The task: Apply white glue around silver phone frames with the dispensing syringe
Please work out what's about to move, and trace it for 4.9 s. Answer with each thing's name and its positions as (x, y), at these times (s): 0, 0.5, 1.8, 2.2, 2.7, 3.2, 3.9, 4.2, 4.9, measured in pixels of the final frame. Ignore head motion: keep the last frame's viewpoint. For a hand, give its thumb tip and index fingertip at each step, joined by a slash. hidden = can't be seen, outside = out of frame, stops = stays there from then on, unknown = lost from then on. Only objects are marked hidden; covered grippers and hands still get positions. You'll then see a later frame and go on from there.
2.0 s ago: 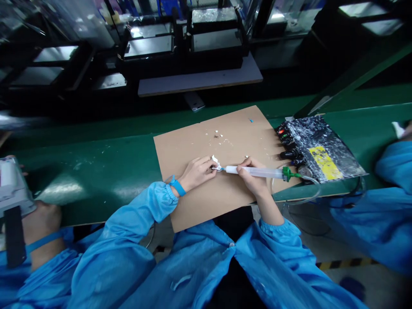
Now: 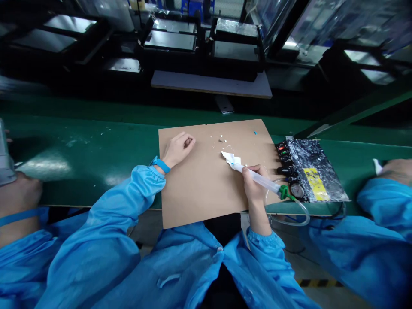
white glue dispensing syringe: (260, 179) (261, 181) (262, 186) (265, 184) (269, 186) (265, 185) (264, 184) (266, 186) (262, 187)
silver phone frame: hidden hidden hidden hidden (113, 107) (113, 107) (113, 107) (132, 106) (207, 166)
left hand: (193, 140)/(192, 143) (150, 123)/(150, 123) (163, 124)/(160, 125) (165, 123)/(159, 124) (165, 123)/(158, 125) (166, 122)/(160, 125) (140, 114)/(110, 107) (141, 116)/(122, 106) (200, 163)/(193, 148)
right hand: (244, 167)/(246, 172) (246, 167)/(248, 171) (232, 174)/(240, 176) (232, 174)/(240, 179) (242, 167)/(249, 172) (239, 168)/(244, 172) stops

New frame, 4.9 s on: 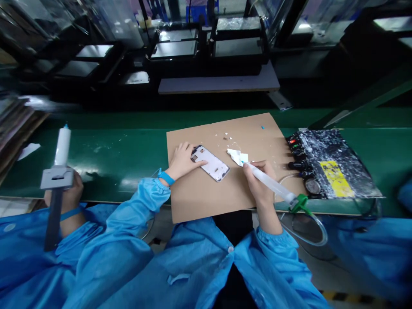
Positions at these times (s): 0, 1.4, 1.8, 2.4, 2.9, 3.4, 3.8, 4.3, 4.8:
white glue dispensing syringe: (270, 183) (249, 181) stops
silver phone frame: (210, 163) (212, 183) stops
left hand: (206, 162)/(199, 148) (218, 176)/(215, 167) stops
right hand: (245, 164)/(250, 166) (221, 172)/(228, 172) stops

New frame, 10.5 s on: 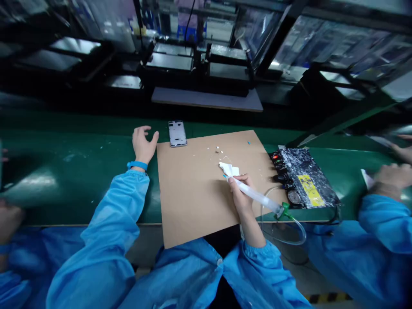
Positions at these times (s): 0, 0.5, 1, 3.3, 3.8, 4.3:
white glue dispensing syringe: (256, 196) (254, 194) (262, 194) (259, 193) (266, 196) (266, 196)
left hand: (156, 133)/(151, 128) (192, 158)/(188, 158) (193, 159)/(189, 157) unknown
right hand: (230, 177)/(234, 182) (236, 177)/(236, 180) (245, 176)/(245, 176) stops

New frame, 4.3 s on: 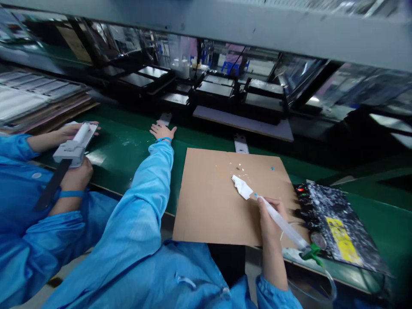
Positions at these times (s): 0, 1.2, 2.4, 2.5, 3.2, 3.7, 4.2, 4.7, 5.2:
white glue dispensing syringe: (283, 225) (273, 219) (256, 212) (255, 211) stops
silver phone frame: (165, 120) (228, 203) (225, 206) stops
left hand: (175, 129)/(160, 122) (226, 200)/(228, 183) (229, 200)/(223, 190) stops
right hand: (260, 196)/(263, 200) (252, 197)/(256, 199) (229, 196)/(234, 197) (229, 196)/(234, 197) (230, 194)/(235, 196) stops

